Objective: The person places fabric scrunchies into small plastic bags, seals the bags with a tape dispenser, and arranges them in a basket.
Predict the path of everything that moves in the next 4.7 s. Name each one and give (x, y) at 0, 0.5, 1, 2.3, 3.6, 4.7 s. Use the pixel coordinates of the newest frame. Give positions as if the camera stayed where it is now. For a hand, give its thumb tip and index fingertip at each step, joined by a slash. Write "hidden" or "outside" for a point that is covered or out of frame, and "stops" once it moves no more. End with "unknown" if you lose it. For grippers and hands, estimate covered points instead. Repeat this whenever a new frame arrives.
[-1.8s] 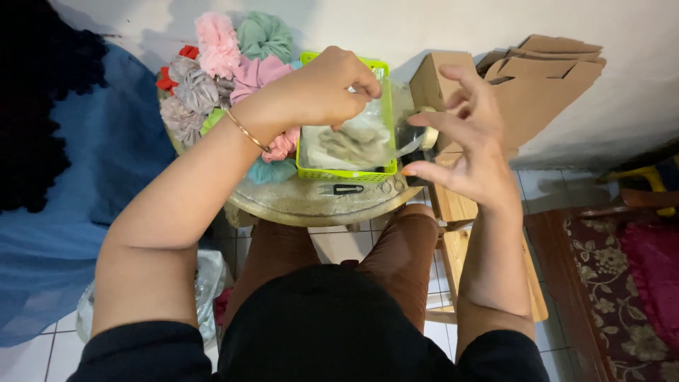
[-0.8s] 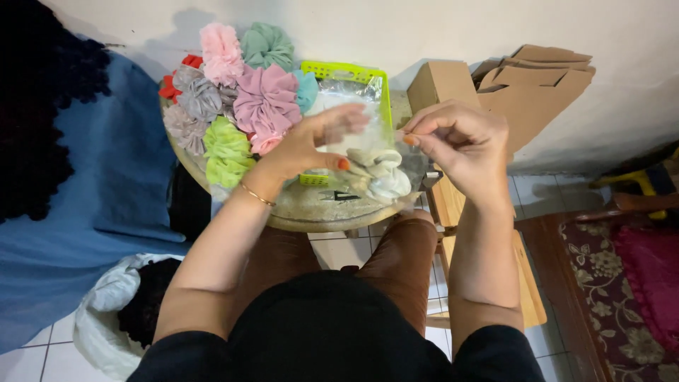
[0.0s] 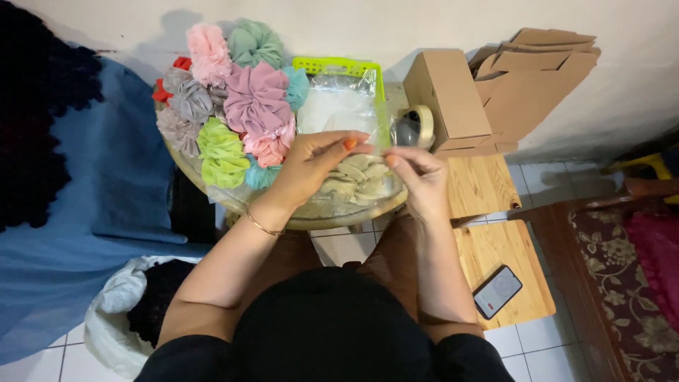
beige scrunchie in clear plastic bag: (359, 178) (359, 193) (347, 221) (344, 263) (354, 263) (357, 206)
left hand: (352, 142)/(365, 135) (354, 173)/(357, 154) (347, 192)/(347, 179) (323, 248)/(328, 244) (342, 260)/(334, 195) (345, 205)/(345, 187)
right hand: (388, 159)/(391, 150) (392, 166)/(393, 159) (363, 197)/(367, 185) (368, 240)/(359, 239) (370, 259)/(365, 229) (353, 214)/(412, 148)

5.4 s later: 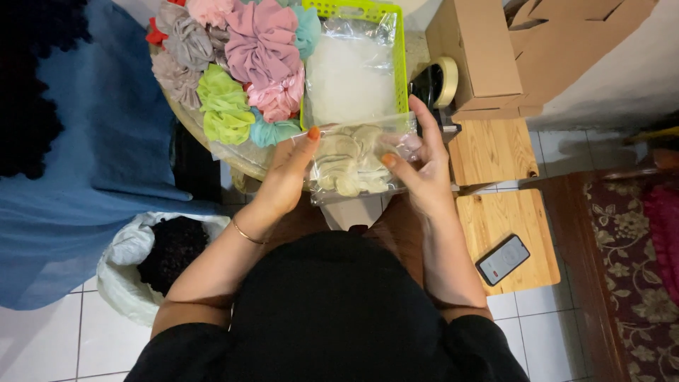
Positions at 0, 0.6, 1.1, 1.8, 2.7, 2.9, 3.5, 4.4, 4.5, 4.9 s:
beige scrunchie in clear plastic bag: (355, 160) (353, 157) (358, 150) (358, 148) (355, 159) (362, 138) (362, 143) (340, 139) (339, 143) (326, 146)
left hand: (313, 135)/(310, 164) (311, 124)/(339, 119) (314, 112)/(329, 110) (347, 149)/(341, 132) (315, 109)/(347, 105) (341, 145)/(337, 117) (353, 187)/(331, 104) (306, 104)/(348, 89) (310, 107)/(350, 94) (303, 112)/(344, 102)
right hand: (383, 155)/(413, 100) (402, 123)/(398, 128) (392, 133)/(396, 130) (407, 154)/(413, 131) (383, 152)/(401, 110) (397, 133)/(420, 100) (413, 130)/(413, 107) (347, 167)/(350, 111) (324, 174)/(324, 112) (315, 174)/(309, 120)

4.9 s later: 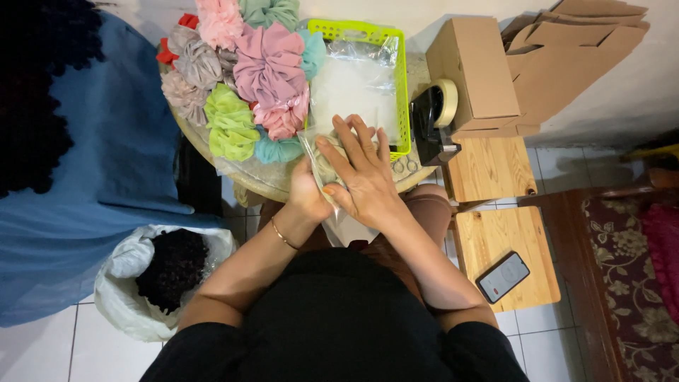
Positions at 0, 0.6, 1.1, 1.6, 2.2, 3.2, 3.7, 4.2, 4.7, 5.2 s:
beige scrunchie in clear plastic bag: (334, 164) (336, 166) (362, 179) (380, 197) (490, 186) (493, 153) stops
left hand: (312, 132)/(351, 122) (315, 131)/(355, 127) (322, 130)/(372, 134) (373, 183)/(365, 161) (338, 174)/(345, 153) (314, 234)/(311, 230) (303, 227)/(301, 227) (298, 194)/(298, 192) (317, 167)/(323, 163) (360, 122)/(368, 113)
right hand: (324, 191)/(319, 139) (326, 187)/(321, 140) (365, 186)/(384, 147) (384, 205)/(394, 181) (503, 192)/(511, 193) (432, 192)/(438, 179) (434, 196)/(442, 182) (410, 167)/(407, 162) (377, 172)/(375, 166) (359, 170)/(358, 155)

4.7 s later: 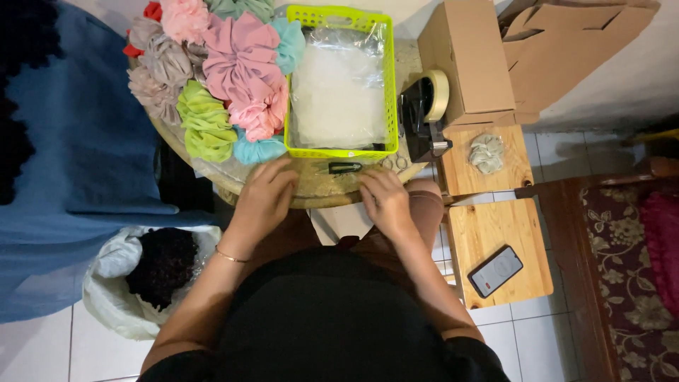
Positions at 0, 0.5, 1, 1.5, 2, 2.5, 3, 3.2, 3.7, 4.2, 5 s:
empty clear plastic bag: hidden hidden hidden (342, 84) (343, 87) (349, 80) (383, 77) (405, 80) (495, 62) (502, 59) (540, 75)
left hand: (291, 182)/(298, 177) (339, 130)/(347, 119) (353, 131)/(356, 112) (352, 128)/(345, 110) (328, 97)/(325, 70) (351, 88)/(341, 59) (356, 111)/(358, 91) (355, 111)/(359, 91) (352, 108)/(357, 83) (383, 64)/outside (418, 71)/(413, 98)
right hand: (360, 182)/(357, 176) (341, 178)/(339, 163) (347, 175)/(342, 164) (347, 173)/(343, 165) (348, 174)/(343, 167) (358, 129)/(368, 100) (402, 90)/(398, 96) (430, 74)/(427, 86) (557, 46)/(544, 50) (552, 36)/(540, 40) (649, 16)/(642, 19)

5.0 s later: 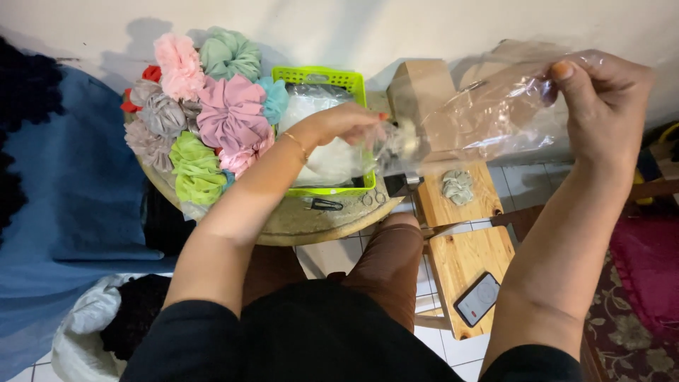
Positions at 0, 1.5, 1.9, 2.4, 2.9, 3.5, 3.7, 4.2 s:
empty clear plastic bag: (483, 115) (476, 131) (412, 131) (344, 144) (349, 154) (336, 167) (339, 170) (339, 182)
left hand: (384, 115)/(382, 138) (308, 109)/(318, 100) (341, 129)/(353, 132) (339, 147)/(334, 148) (349, 161)/(330, 166) (319, 124)/(316, 132) (339, 145)/(338, 133) (354, 156)/(346, 165)
right hand: (551, 69)/(548, 70) (529, 136)/(524, 138) (457, 138)/(446, 134) (389, 158)/(398, 140) (352, 142)/(370, 116) (366, 154)/(368, 148) (368, 152)/(370, 148) (366, 158)/(371, 124)

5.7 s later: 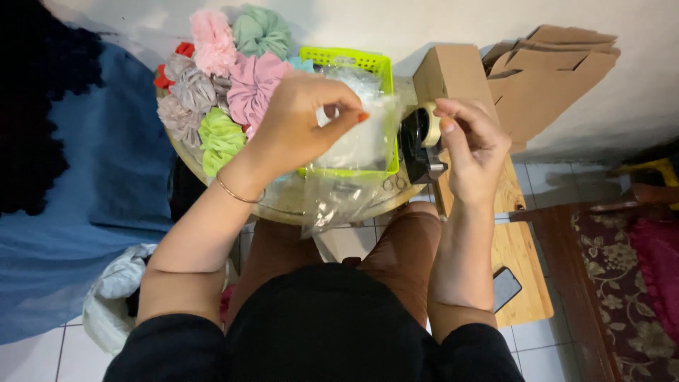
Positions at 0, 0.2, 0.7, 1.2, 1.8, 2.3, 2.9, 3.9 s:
empty clear plastic bag: (348, 164) (346, 123) (379, 151) (375, 174) (371, 183) (360, 181) (351, 187) (294, 220)
small metal scissors: (390, 185) (390, 185) (390, 185) (390, 185) (390, 185) (390, 185) (395, 193) (319, 232)
left hand: (364, 114)/(363, 122) (342, 80)/(340, 90) (396, 136)/(395, 109) (385, 167)/(398, 113) (363, 161)/(372, 156) (358, 155)/(364, 154) (341, 165)/(350, 162) (295, 203)/(301, 203)
right hand: (444, 116)/(440, 99) (428, 124)/(425, 108) (398, 113)/(389, 104) (392, 145)/(389, 131) (428, 127)/(419, 129) (392, 179)/(393, 172) (400, 196)/(401, 181) (342, 251)/(335, 219)

